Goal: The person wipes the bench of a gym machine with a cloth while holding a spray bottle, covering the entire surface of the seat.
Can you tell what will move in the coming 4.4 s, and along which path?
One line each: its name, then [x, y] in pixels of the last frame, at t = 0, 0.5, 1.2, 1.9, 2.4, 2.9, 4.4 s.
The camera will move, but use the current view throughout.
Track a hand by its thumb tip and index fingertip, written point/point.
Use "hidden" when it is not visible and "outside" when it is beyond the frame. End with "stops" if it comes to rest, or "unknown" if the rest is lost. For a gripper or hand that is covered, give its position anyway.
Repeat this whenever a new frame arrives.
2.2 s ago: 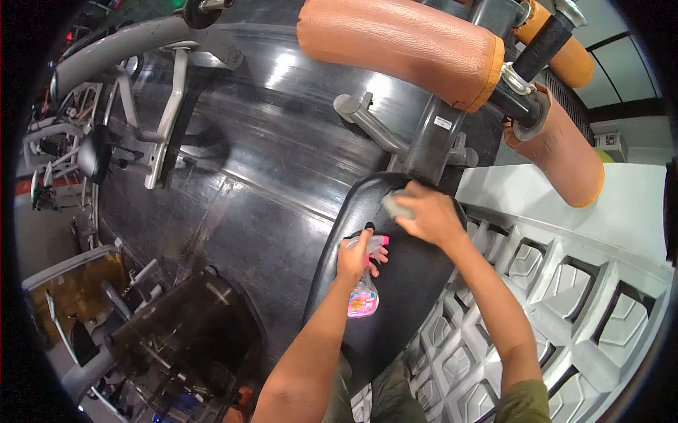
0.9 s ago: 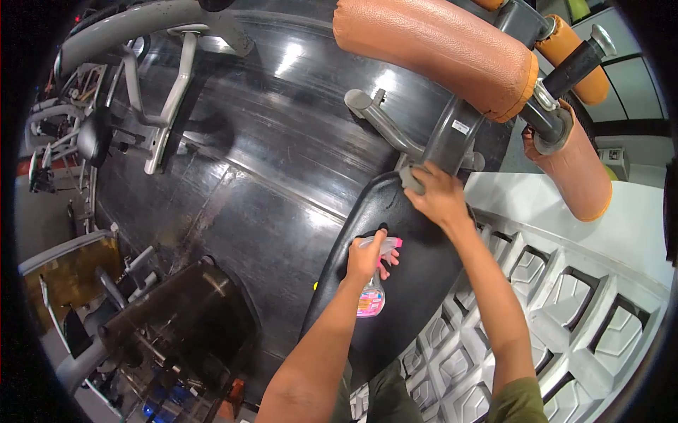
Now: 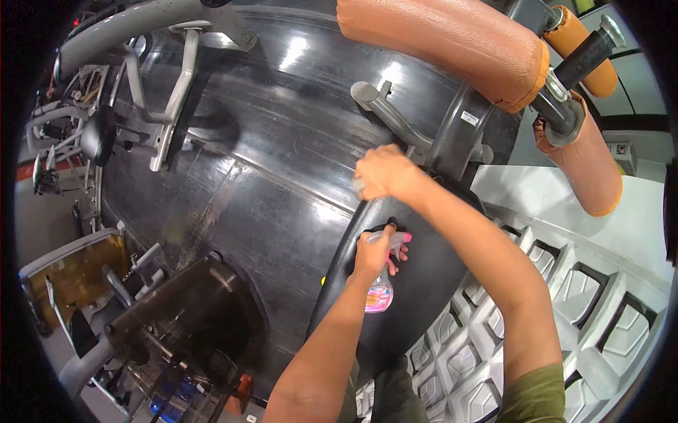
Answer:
clear spray bottle with pink label: [379, 283] [378, 286] [360, 306] stops
gray-green cleaning cloth: [359, 186] [357, 193] [374, 207] [414, 229] [433, 228] [452, 232] [473, 265]
left hand: [395, 224]/[405, 241] [403, 238]/[406, 242] [351, 248]/[367, 257] [351, 249]/[366, 257] [350, 249]/[365, 256] [350, 249]/[365, 256] [354, 254]/[369, 267]
right hand: [365, 192]/[362, 177] [365, 198]/[363, 187] [383, 223]/[370, 210] [421, 241]/[407, 230] [439, 242]/[429, 227] [453, 248]/[450, 230] [473, 278]/[473, 262]

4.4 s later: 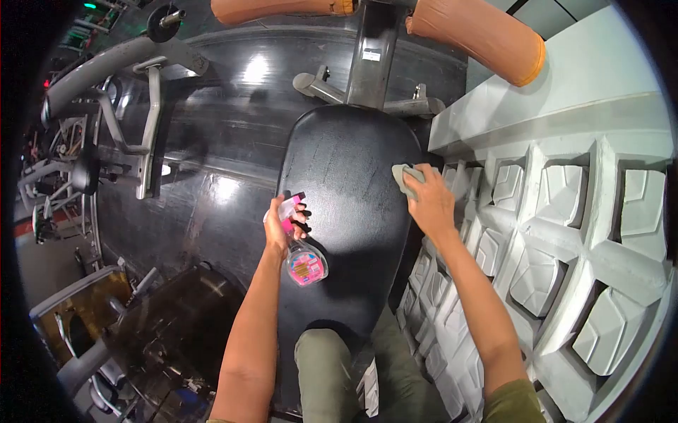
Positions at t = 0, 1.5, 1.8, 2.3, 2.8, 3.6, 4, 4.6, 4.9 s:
clear spray bottle with pink label: [302, 253] [350, 260] [348, 262] [332, 289] [310, 297] stops
gray-green cleaning cloth: [407, 180] [407, 260] [414, 224] [410, 226] [395, 214] [353, 237] [341, 242] [320, 189] [309, 224]
left hand: [279, 194]/[301, 209] [373, 209]/[375, 221] [374, 210]/[376, 221] [350, 239]/[353, 247] [294, 243]/[310, 254] stops
right hand: [414, 196]/[404, 175] [404, 265]/[408, 258] [409, 234]/[416, 225] [407, 243]/[410, 223] [398, 229]/[391, 214] [367, 245]/[349, 237] [352, 251]/[332, 241] [328, 203]/[316, 188] [320, 233]/[301, 219]

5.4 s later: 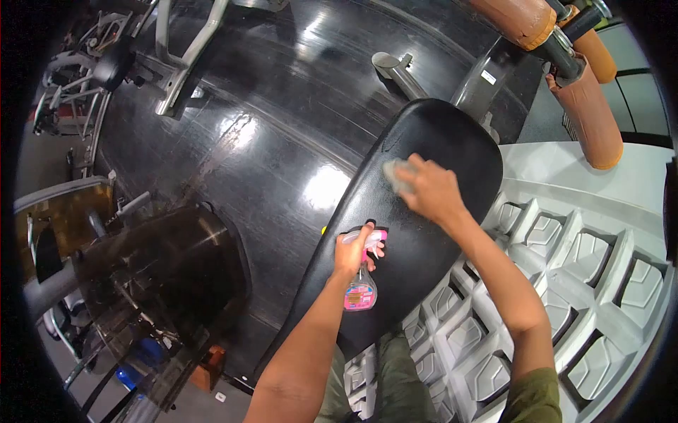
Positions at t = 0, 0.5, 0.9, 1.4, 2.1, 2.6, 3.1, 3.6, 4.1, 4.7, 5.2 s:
clear spray bottle with pink label: [361, 281] [361, 282] [360, 282] [355, 282] [355, 285] [351, 287] [353, 286] [355, 287] [354, 289] [379, 312] [382, 313]
gray-green cleaning cloth: [399, 176] [394, 144] [363, 149] [388, 177] [359, 198] [376, 221] [425, 212] [445, 220] [446, 240] [440, 280] [453, 287]
left hand: [373, 223]/[380, 238] [373, 223]/[380, 241] [371, 224]/[379, 241] [373, 226]/[378, 245] [377, 230]/[381, 247] [386, 242]/[382, 251] [387, 241]/[382, 249] [387, 241]/[381, 250] [387, 242]/[382, 250] [412, 270]/[407, 282] [414, 268]/[406, 282]
right hand: [406, 193]/[399, 171] [396, 158]/[390, 141] [368, 153]/[371, 146] [346, 183]/[344, 175] [365, 215]/[356, 206] [381, 229]/[369, 223] [422, 224]/[410, 215] [448, 231]/[439, 217] [446, 251]/[442, 237] [442, 289]/[441, 277] [448, 295]/[454, 284]

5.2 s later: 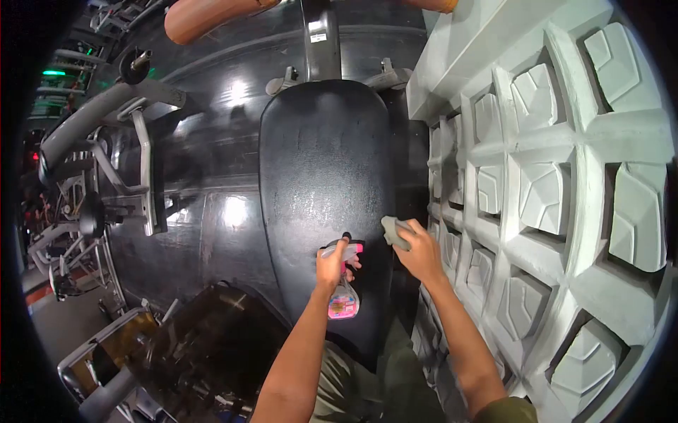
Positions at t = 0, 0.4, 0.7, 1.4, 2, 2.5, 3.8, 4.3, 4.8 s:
clear spray bottle with pink label: [343, 292] [343, 291] [342, 291] [343, 294] [326, 317] [320, 318] stops
gray-green cleaning cloth: [395, 232] [401, 227] [401, 221] [394, 237] [375, 268] [366, 266] [326, 263] [311, 248] [296, 233]
left hand: [347, 237]/[354, 252] [346, 236]/[354, 250] [346, 235]/[354, 248] [347, 239]/[357, 253] [297, 272]/[316, 279] stops
right hand: [396, 243]/[393, 228] [400, 232]/[402, 227] [399, 225]/[402, 219] [391, 250]/[394, 237] [382, 275]/[370, 263] [377, 276]/[363, 268] [337, 271]/[320, 264] [324, 255]/[308, 245] [307, 245]/[291, 235]

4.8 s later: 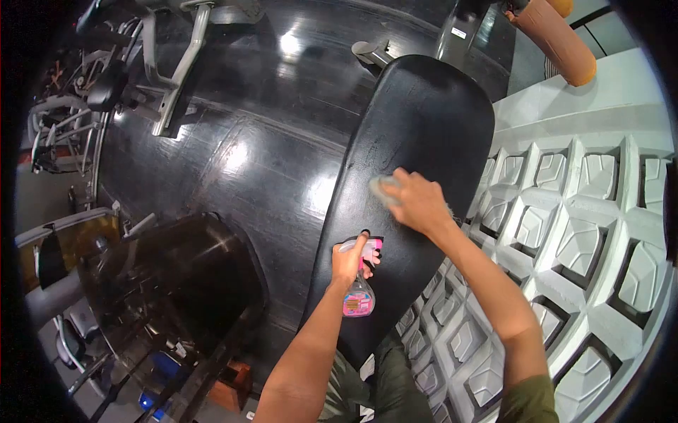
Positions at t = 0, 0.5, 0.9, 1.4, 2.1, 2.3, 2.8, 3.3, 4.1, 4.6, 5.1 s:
clear spray bottle with pink label: [359, 289] [358, 289] [357, 289] [357, 290] [357, 294] [357, 292] [348, 314] stops
gray-green cleaning cloth: [387, 189] [375, 168] [358, 168] [332, 165] [358, 205] [328, 206] [368, 201] [387, 223] [431, 226] [446, 239] [454, 250]
left hand: [367, 232]/[374, 248] [367, 232]/[374, 248] [367, 233]/[375, 248] [366, 233]/[374, 248] [366, 238]/[372, 246] [372, 239]/[374, 249] [371, 268]/[372, 278] stops
right hand: [393, 206]/[381, 189] [377, 187]/[369, 170] [363, 186]/[351, 171] [339, 173]/[335, 165] [326, 235]/[322, 227] [338, 216]/[330, 208] [368, 220]/[351, 210] [384, 243]/[371, 229] [428, 248]/[422, 231] [445, 252]/[446, 235] [448, 260]/[457, 244]

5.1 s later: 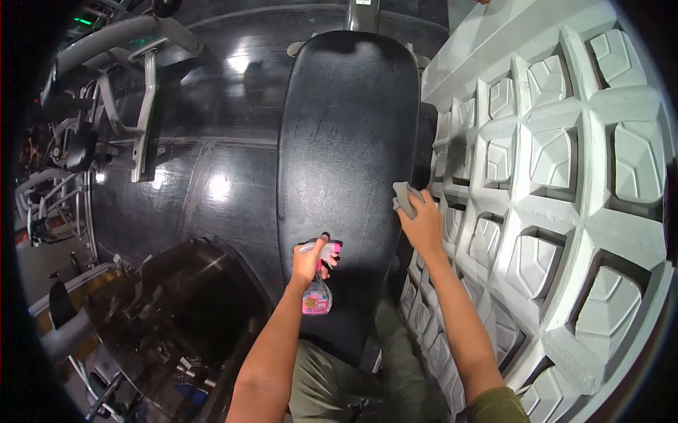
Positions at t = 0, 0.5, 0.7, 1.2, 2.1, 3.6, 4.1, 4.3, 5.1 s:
clear spray bottle with pink label: [317, 288] [316, 288] [319, 289] [318, 288] [316, 303] [305, 308] stops
gray-green cleaning cloth: [405, 199] [408, 206] [404, 234] [402, 240] [395, 244] [336, 231] [320, 243] [315, 236] [291, 242]
left hand: [326, 235]/[333, 252] [326, 235]/[333, 253] [327, 235]/[334, 251] [326, 233]/[333, 249] [308, 251]/[322, 265] [293, 258]/[310, 271] stops
right hand: [401, 210]/[406, 192] [401, 214]/[412, 203] [401, 234]/[408, 227] [400, 240]/[402, 235] [392, 259]/[394, 240] [343, 250]/[330, 232] [330, 257]/[313, 245] [326, 244]/[310, 234] [300, 251]/[281, 241]

